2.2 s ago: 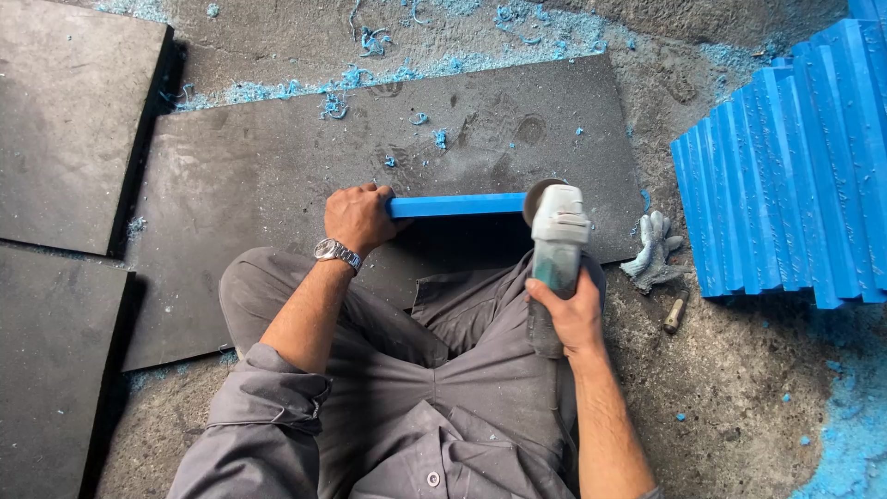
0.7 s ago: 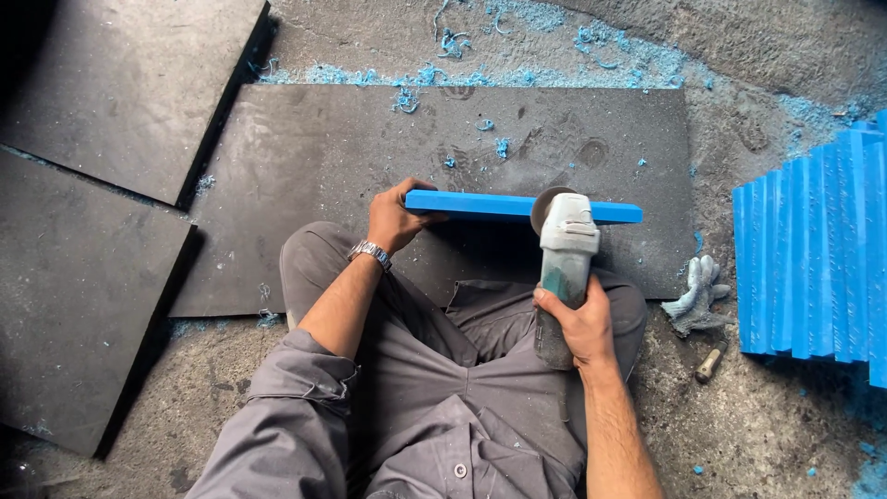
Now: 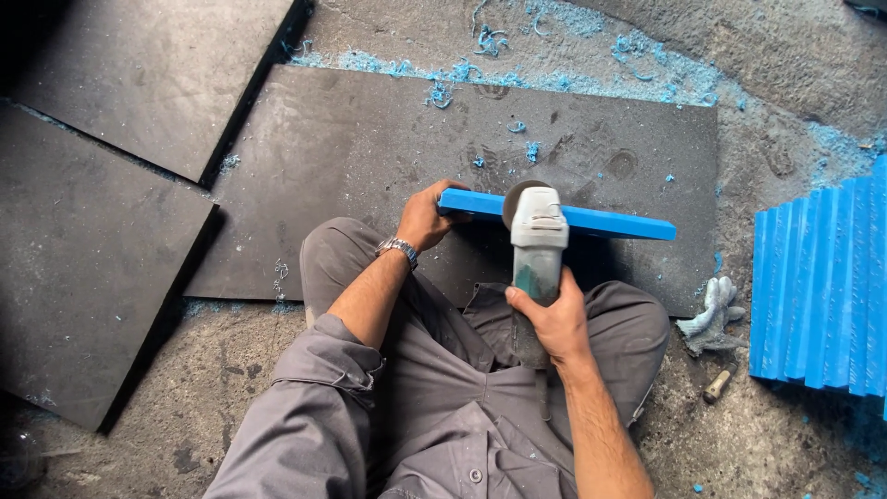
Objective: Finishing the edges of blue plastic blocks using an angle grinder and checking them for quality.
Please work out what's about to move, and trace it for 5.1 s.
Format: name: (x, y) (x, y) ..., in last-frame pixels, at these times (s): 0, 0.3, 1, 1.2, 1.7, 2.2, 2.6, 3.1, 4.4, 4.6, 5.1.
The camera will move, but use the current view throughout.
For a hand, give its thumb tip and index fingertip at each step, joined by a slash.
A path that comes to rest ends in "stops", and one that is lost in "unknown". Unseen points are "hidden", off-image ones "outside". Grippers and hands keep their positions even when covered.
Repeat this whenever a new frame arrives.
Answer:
angle grinder: (536, 263) (504, 260) (528, 268) (481, 263) (623, 311) (483, 279) (533, 281) (745, 340) (699, 348) (705, 351) (707, 344)
left hand: (461, 214)/(465, 189) (447, 214)/(464, 188) (450, 216)/(465, 190) (460, 211)/(462, 188) (461, 218)/(467, 195) (468, 219)/(470, 196) (449, 218)/(469, 193) (467, 225)/(473, 199) (517, 229)/(514, 183) (526, 230)/(526, 207) (530, 231)/(531, 206)
right hand: (514, 288)/(532, 269) (477, 289)/(497, 262) (497, 293)/(519, 275) (461, 295)/(483, 265) (611, 324)/(612, 307) (474, 290)/(475, 273) (527, 286)/(523, 277) (756, 333)/(724, 323) (676, 362)/(666, 343) (684, 365)/(669, 346) (681, 354)/(677, 337)

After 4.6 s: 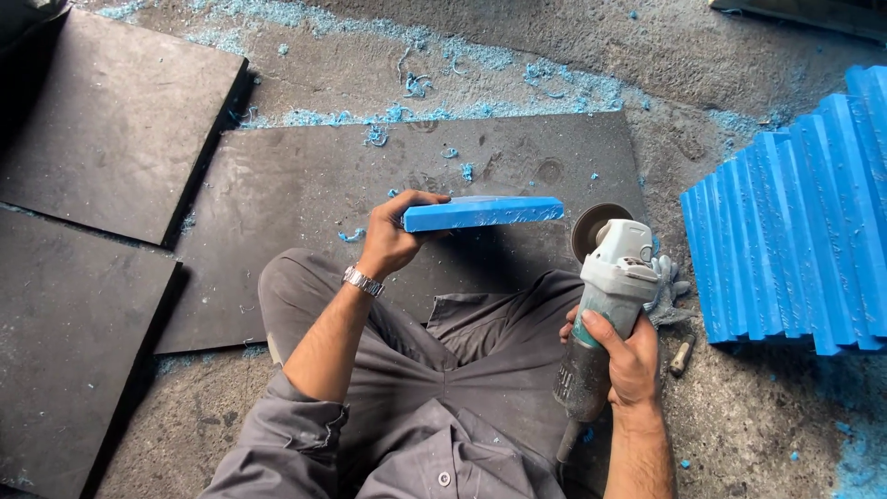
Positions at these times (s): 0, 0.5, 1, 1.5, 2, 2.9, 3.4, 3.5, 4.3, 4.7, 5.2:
angle grinder: (607, 305) (610, 299) (598, 292) (601, 292) (618, 300) (572, 301) (569, 305) (550, 304) (480, 309) (470, 310) (547, 328)
right hand: (590, 320)/(581, 308) (588, 312)/(588, 299) (575, 304)/(581, 288) (575, 305)/(581, 291) (596, 311)/(592, 303) (543, 313)/(557, 295) (539, 318)/(554, 300) (519, 320)/(533, 302) (447, 334)/(477, 291) (444, 337)/(475, 294) (536, 357)/(529, 335)

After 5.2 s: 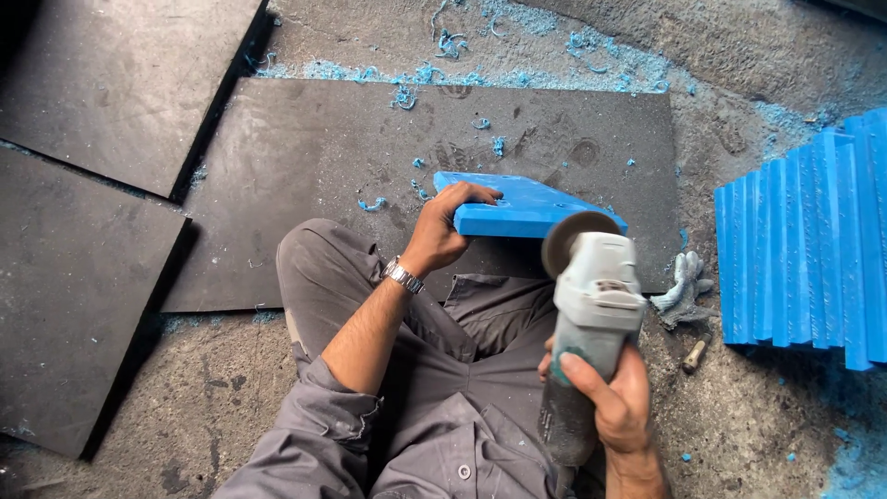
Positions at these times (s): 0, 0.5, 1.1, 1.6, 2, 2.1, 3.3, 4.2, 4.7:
blue plastic block with four holes: (529, 205) (540, 203) (484, 170) (498, 206) (518, 200) (517, 198) (517, 202) (504, 199) (530, 199)
angle grinder: (590, 330) (579, 324) (697, 366) (650, 322) (644, 280) (645, 275) (579, 260) (537, 251) (509, 248)
left hand: (481, 221)/(487, 203) (491, 225)/(498, 205) (547, 189)/(561, 152) (524, 212)/(541, 194) (425, 207)/(423, 183) (422, 205)/(423, 184) (426, 209)/(427, 183) (417, 210)/(421, 185) (414, 200)/(420, 178)
right hand: (579, 359)/(568, 334) (564, 339)/(557, 314) (695, 367)/(687, 350) (630, 324)/(630, 320) (621, 283)/(632, 275) (621, 279)/(632, 271) (557, 268)/(579, 253) (514, 261)/(537, 241) (487, 257)/(508, 235)

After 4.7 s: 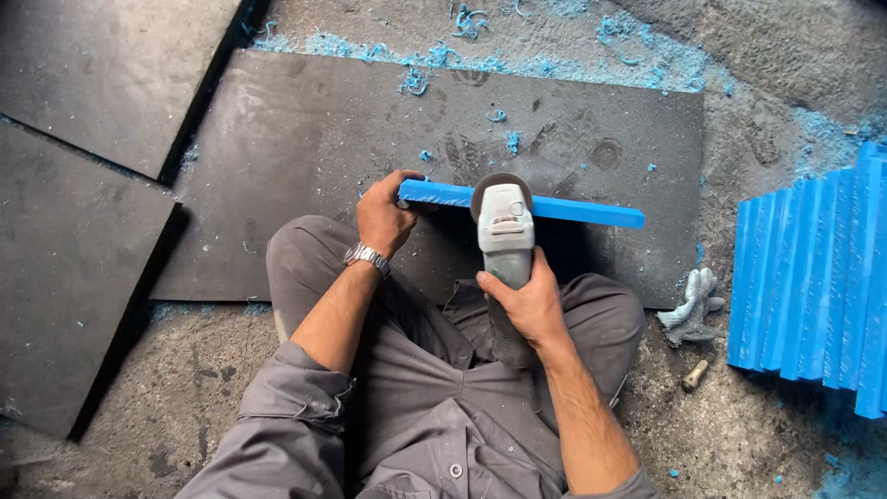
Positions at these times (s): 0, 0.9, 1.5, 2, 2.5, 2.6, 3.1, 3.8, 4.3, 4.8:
blue plastic block with four holes: (534, 207) (519, 204) (519, 205) (521, 205) (526, 203) (527, 206) (532, 209) (528, 207) (560, 208) (555, 211)
angle grinder: (507, 263) (521, 266) (510, 267) (476, 259) (472, 259) (457, 259) (478, 279) (640, 297) (712, 368) (670, 373)
left hand: (408, 200)/(415, 177) (404, 204)/(416, 173) (407, 203)/(417, 174) (408, 204)/(417, 174) (410, 207)/(420, 173) (412, 203)/(421, 174) (415, 205)/(426, 176) (422, 206)/(427, 175) (482, 208)/(474, 178) (592, 228)/(620, 205)
right hand: (483, 273)/(507, 248) (488, 275)/(506, 254) (482, 275)/(503, 257) (448, 273)/(474, 248) (444, 275)/(473, 248) (431, 274)/(458, 245) (469, 296)/(473, 265) (647, 284)/(621, 284) (714, 377)/(694, 350) (645, 384)/(634, 363)

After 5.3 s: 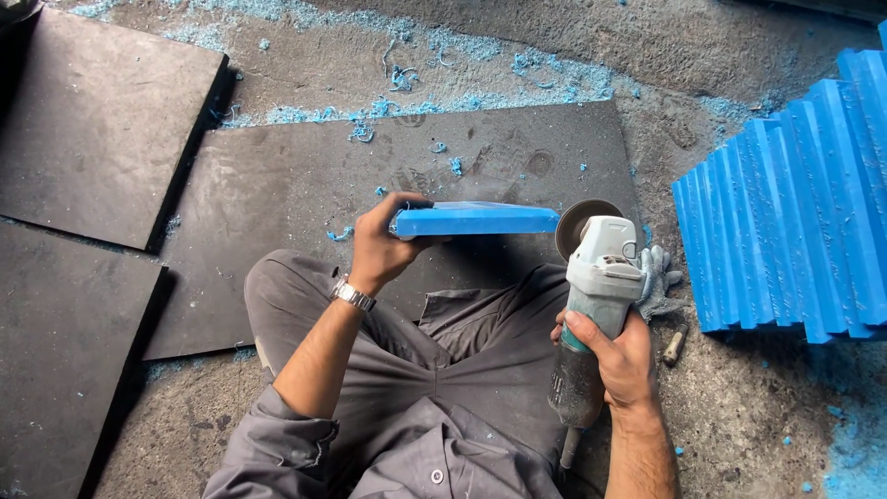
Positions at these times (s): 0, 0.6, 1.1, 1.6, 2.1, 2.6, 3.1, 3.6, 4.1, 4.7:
blue plastic block with four holes: (474, 219) (473, 221) (468, 219) (477, 219) (465, 217) (464, 215) (462, 216) (465, 222) (475, 220) (478, 183)
angle grinder: (596, 305) (592, 306) (571, 307) (486, 303) (509, 312) (489, 312) (505, 320) (536, 331) (489, 339) (697, 384)
left hand: (439, 233)/(424, 201) (440, 241)/(427, 213) (434, 239)/(427, 211) (431, 241)/(426, 214) (425, 240)/(427, 214) (426, 241)/(425, 214) (423, 244)/(426, 215) (423, 247)/(429, 218) (428, 245)/(427, 219) (434, 196)/(430, 171)
right hand: (572, 317)/(574, 300) (567, 318)/(574, 300) (544, 319)/(553, 300) (460, 329)/(487, 282) (478, 332)/(497, 304) (458, 336)/(482, 292) (474, 340)/(488, 318) (515, 359)/(514, 329) (478, 351)/(476, 329) (701, 404)/(687, 362)

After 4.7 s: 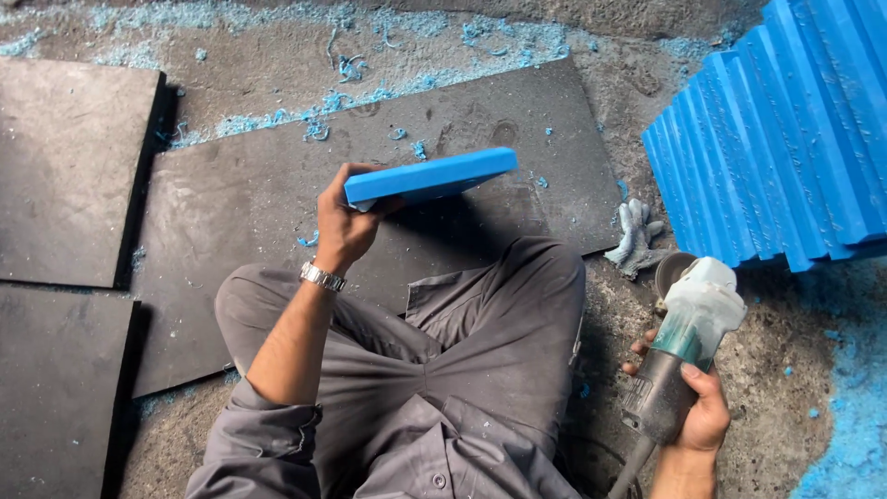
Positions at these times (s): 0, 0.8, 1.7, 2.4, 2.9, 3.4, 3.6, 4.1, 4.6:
blue plastic block with four holes: (431, 179) (425, 181) (430, 219) (430, 217) (434, 220) (412, 226) (405, 225) (410, 218) (415, 218)
angle grinder: (679, 347) (654, 368) (644, 384) (655, 384) (672, 381) (688, 379) stops
small hand deburring tool: (665, 301) (665, 301) (665, 301) (665, 301) (651, 291) (638, 281) (610, 237) (503, 179) (443, 317)
left hand: (389, 199)/(380, 174) (506, 151)/(509, 139) (472, 261)/(504, 233) (439, 282)/(451, 232) (444, 277)/(458, 227) (420, 287)/(434, 233) (410, 279)/(422, 232) (395, 276)/(407, 237) (392, 270)/(407, 234)
right hand: (684, 368)/(667, 326) (626, 388)/(691, 381) (612, 412)/(658, 395) (618, 391)/(659, 387) (659, 280)/(683, 292) (632, 278)/(660, 290) (601, 233)/(611, 237) (491, 164)/(500, 181) (452, 332)/(460, 321)

